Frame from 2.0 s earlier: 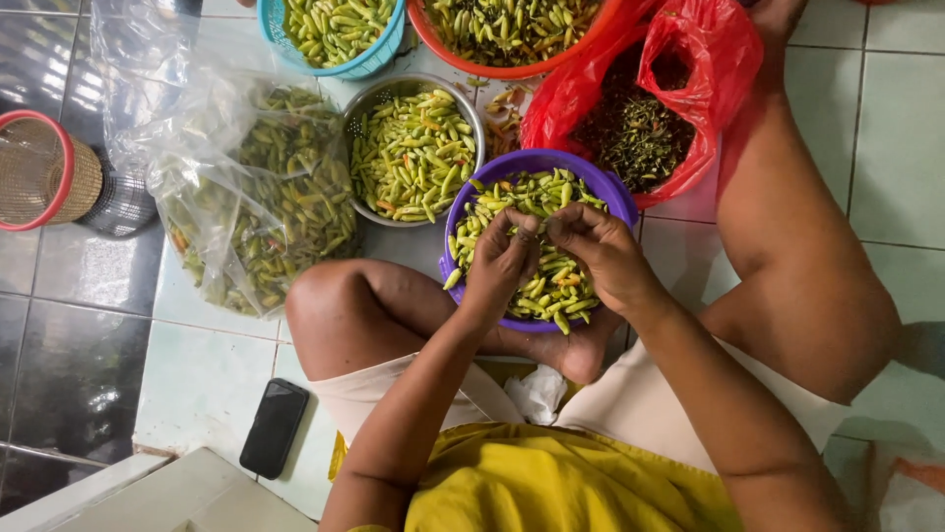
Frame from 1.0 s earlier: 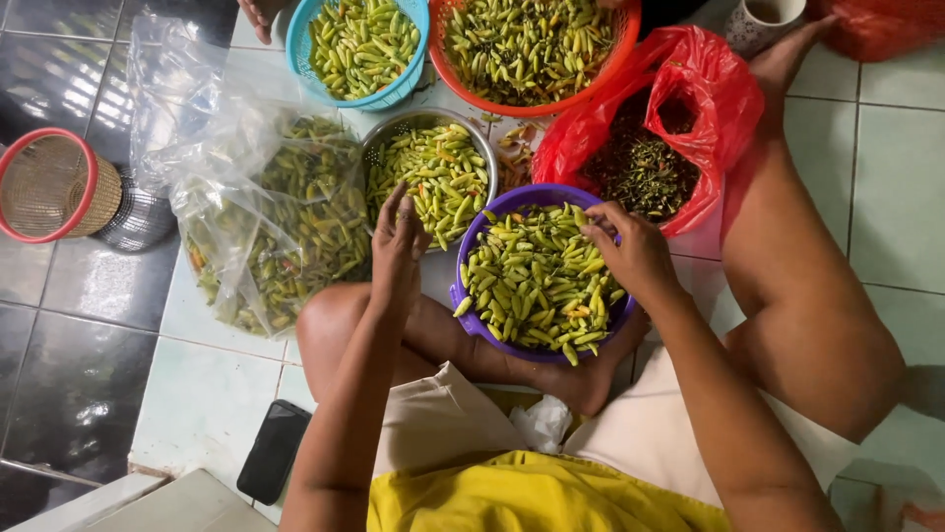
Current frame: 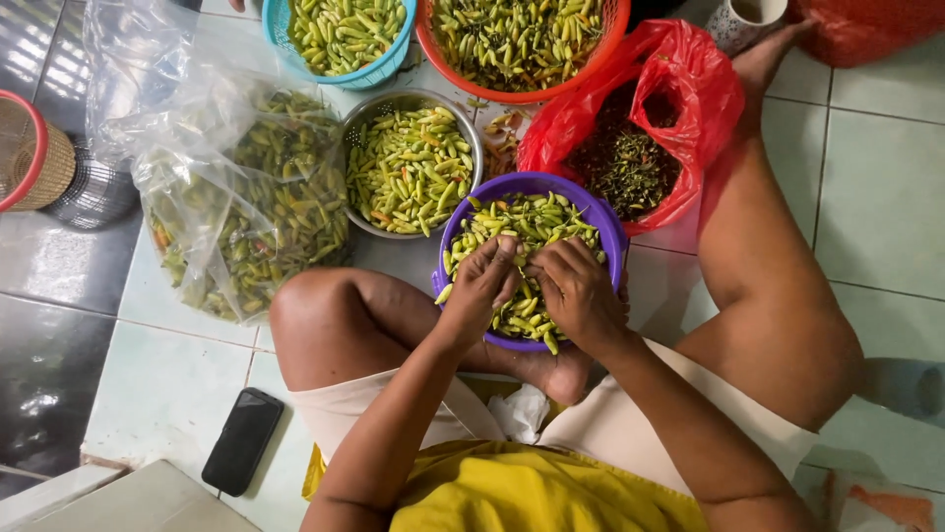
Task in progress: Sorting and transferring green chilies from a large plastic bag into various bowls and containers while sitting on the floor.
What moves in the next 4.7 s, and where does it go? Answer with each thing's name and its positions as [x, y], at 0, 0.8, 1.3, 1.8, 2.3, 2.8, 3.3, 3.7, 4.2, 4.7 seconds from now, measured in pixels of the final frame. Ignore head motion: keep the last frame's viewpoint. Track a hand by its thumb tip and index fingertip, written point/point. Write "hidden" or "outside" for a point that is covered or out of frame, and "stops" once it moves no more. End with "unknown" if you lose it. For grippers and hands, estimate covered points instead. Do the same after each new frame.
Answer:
green chili: hidden hidden hidden hidden hidden hidden [557, 242] [522, 283] [531, 291] [524, 309]
left hand: [504, 240]/[523, 252] [468, 236]/[488, 237] [497, 265]/[525, 247] [395, 260]/[423, 235] [365, 273]/[387, 259] [375, 265]/[397, 257] [389, 269]/[411, 263] [482, 269]/[505, 270] [516, 296]/[527, 284] [515, 301]/[528, 304]
right hand: [535, 261]/[530, 270] [640, 208]/[655, 164] [555, 258]/[568, 239] [511, 223]/[504, 210] [456, 310]/[460, 296] [506, 277]/[510, 268] [559, 255]/[557, 239] [536, 296]/[532, 268] [539, 301]/[535, 287] [527, 313]/[516, 301]

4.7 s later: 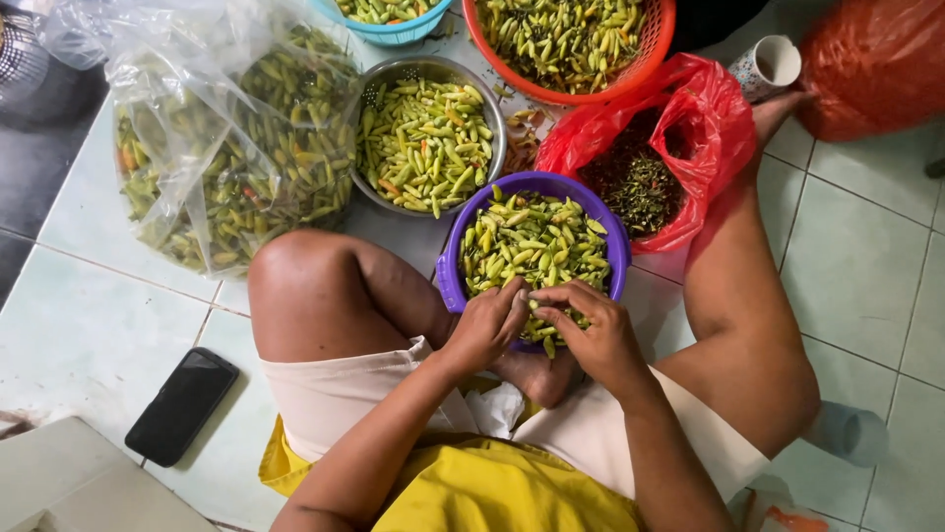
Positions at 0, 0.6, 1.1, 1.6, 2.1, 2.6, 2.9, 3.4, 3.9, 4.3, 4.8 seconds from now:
left hand: [521, 295]/[530, 300] [505, 288]/[522, 293] [503, 288]/[521, 285] [473, 269]/[499, 285] [476, 268]/[498, 284] [499, 291]/[512, 301] [502, 289]/[507, 300] [510, 292]/[510, 327] [530, 317]/[516, 344] [530, 311]/[505, 333] [515, 285]/[507, 319]
right hand: [539, 310]/[530, 296] [570, 273]/[568, 249] [526, 239]/[520, 218] [581, 267]/[567, 250] [585, 278]/[581, 260] [529, 316]/[519, 303] [521, 314]/[524, 308] [513, 333]/[518, 334] [525, 358]/[527, 353] [525, 386]/[527, 385] [535, 346]/[525, 321]

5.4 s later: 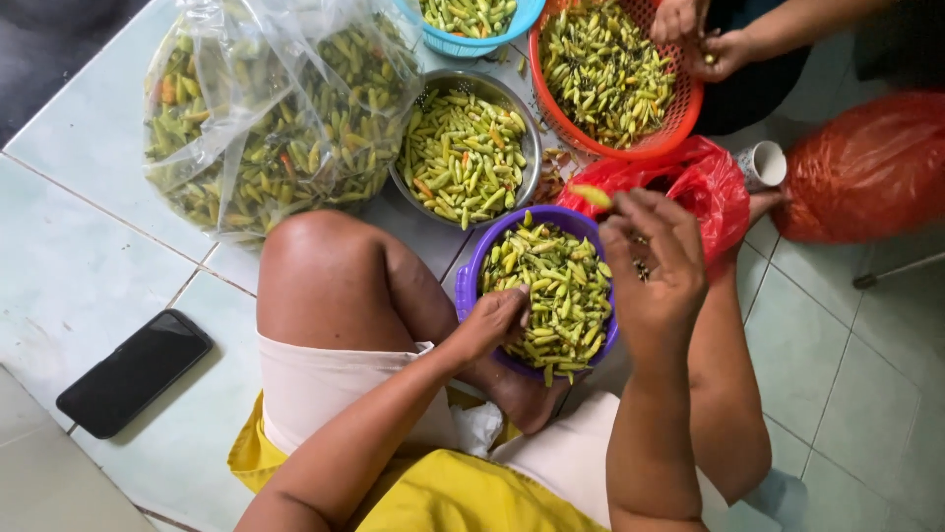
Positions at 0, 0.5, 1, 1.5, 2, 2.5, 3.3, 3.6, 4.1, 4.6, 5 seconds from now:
green chili: hidden hidden hidden hidden [561, 146] [544, 174] hidden hidden hidden hidden hidden
left hand: [523, 284]/[527, 325] [495, 262]/[508, 305] [480, 266]/[495, 306] [484, 268]/[498, 308] [496, 269]/[507, 306] [497, 286]/[507, 320] [499, 312]/[502, 342] [505, 320]/[508, 345] [509, 323]/[504, 352] [511, 329]/[497, 356] [514, 343]/[501, 359]
right hand: [604, 225]/[621, 197] [544, 276]/[536, 267] [451, 204]/[442, 194] [556, 179]/[554, 161] [562, 163]/[563, 154] [551, 183]/[563, 178] [426, 257]/[430, 237] [434, 250]/[433, 238] [456, 249]/[470, 251] [438, 262]/[448, 256] [415, 210]/[411, 193]

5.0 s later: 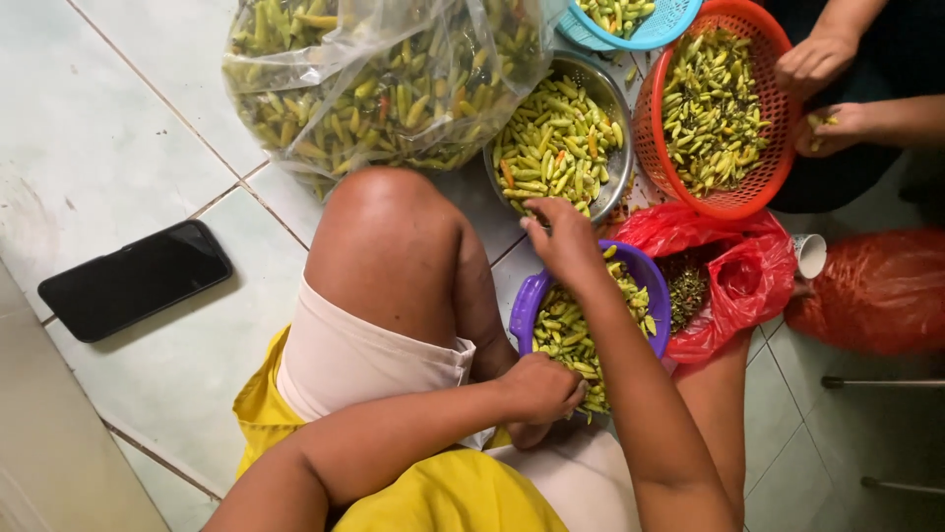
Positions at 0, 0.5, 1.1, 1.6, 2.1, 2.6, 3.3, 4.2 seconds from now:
green chili: hidden hidden hidden hidden hidden hidden [647, 358] [600, 385]
left hand: [580, 389]/[557, 397] [578, 393]/[554, 396] [590, 391]/[565, 395] [585, 387]/[561, 393] [601, 384]/[583, 396] [588, 400]/[566, 401] [584, 402]/[559, 402] [598, 371]/[580, 394]
right hand: [529, 226]/[529, 206] [529, 254]/[525, 234] [672, 321]/[668, 310] [642, 330]/[646, 315] [650, 390]/[653, 373] [652, 312]/[650, 298] [642, 376]/[659, 345] [604, 390]/[607, 390]

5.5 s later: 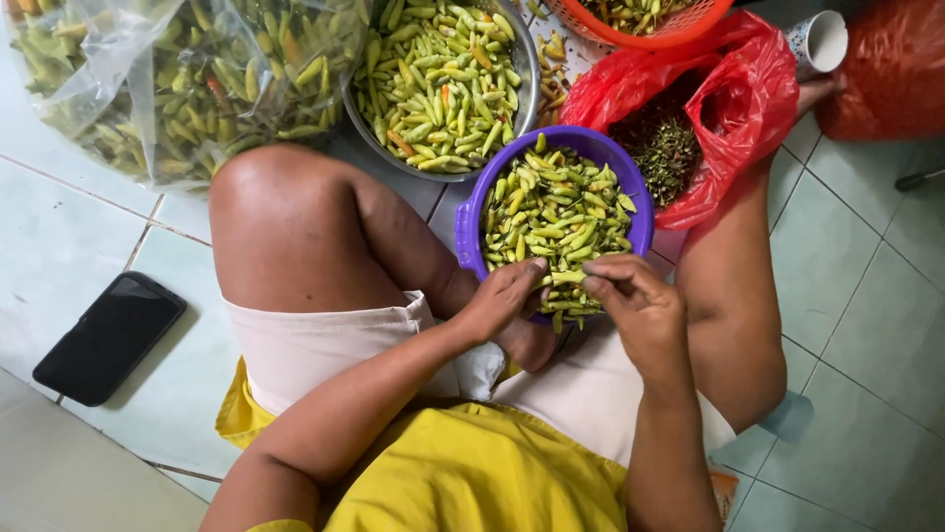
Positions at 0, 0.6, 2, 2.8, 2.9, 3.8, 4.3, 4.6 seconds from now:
green chili: [565, 276] [540, 302] hidden hidden hidden hidden hidden hidden
left hand: [538, 259]/[543, 294] [544, 265]/[556, 292] [514, 265]/[544, 226] [516, 264]/[541, 218] [514, 264]/[539, 220] [530, 267]/[559, 259] [533, 269]/[552, 237] [536, 274]/[554, 228]
right hand: [583, 282]/[587, 271] [542, 303]/[547, 299] [519, 305]/[528, 276] [576, 163]/[575, 139] [576, 184]/[573, 167] [547, 293]/[548, 271] [547, 290]/[553, 280] [564, 289]/[560, 291]

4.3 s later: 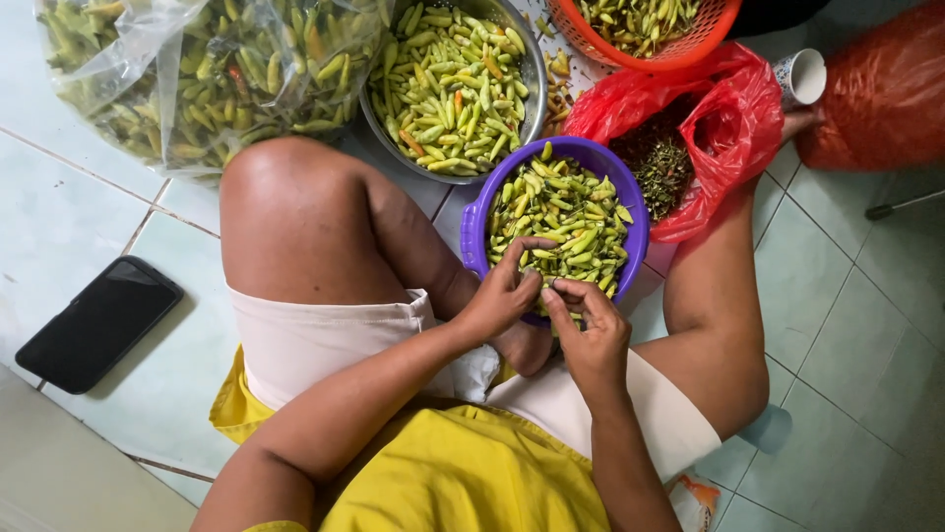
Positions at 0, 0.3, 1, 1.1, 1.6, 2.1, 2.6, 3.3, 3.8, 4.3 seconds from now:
green chili: hidden hidden hidden hidden [562, 276] [540, 290] [527, 287] hidden hidden hidden
left hand: [532, 274]/[552, 244] [536, 279]/[555, 235] [527, 270]/[547, 234] [527, 270]/[548, 236] [529, 266]/[549, 232] [525, 264]/[546, 226] [518, 263]/[536, 216] [515, 259]/[534, 205] [512, 256]/[540, 217] [528, 271]/[557, 250]
right hand: [547, 295]/[553, 285] [562, 294]/[558, 296] [585, 268]/[584, 245] [585, 266]/[580, 250] [577, 279]/[582, 259] [552, 292]/[554, 285] [642, 241]/[657, 221] [572, 225]/[578, 196] [583, 243]/[579, 227] [560, 293]/[555, 283]

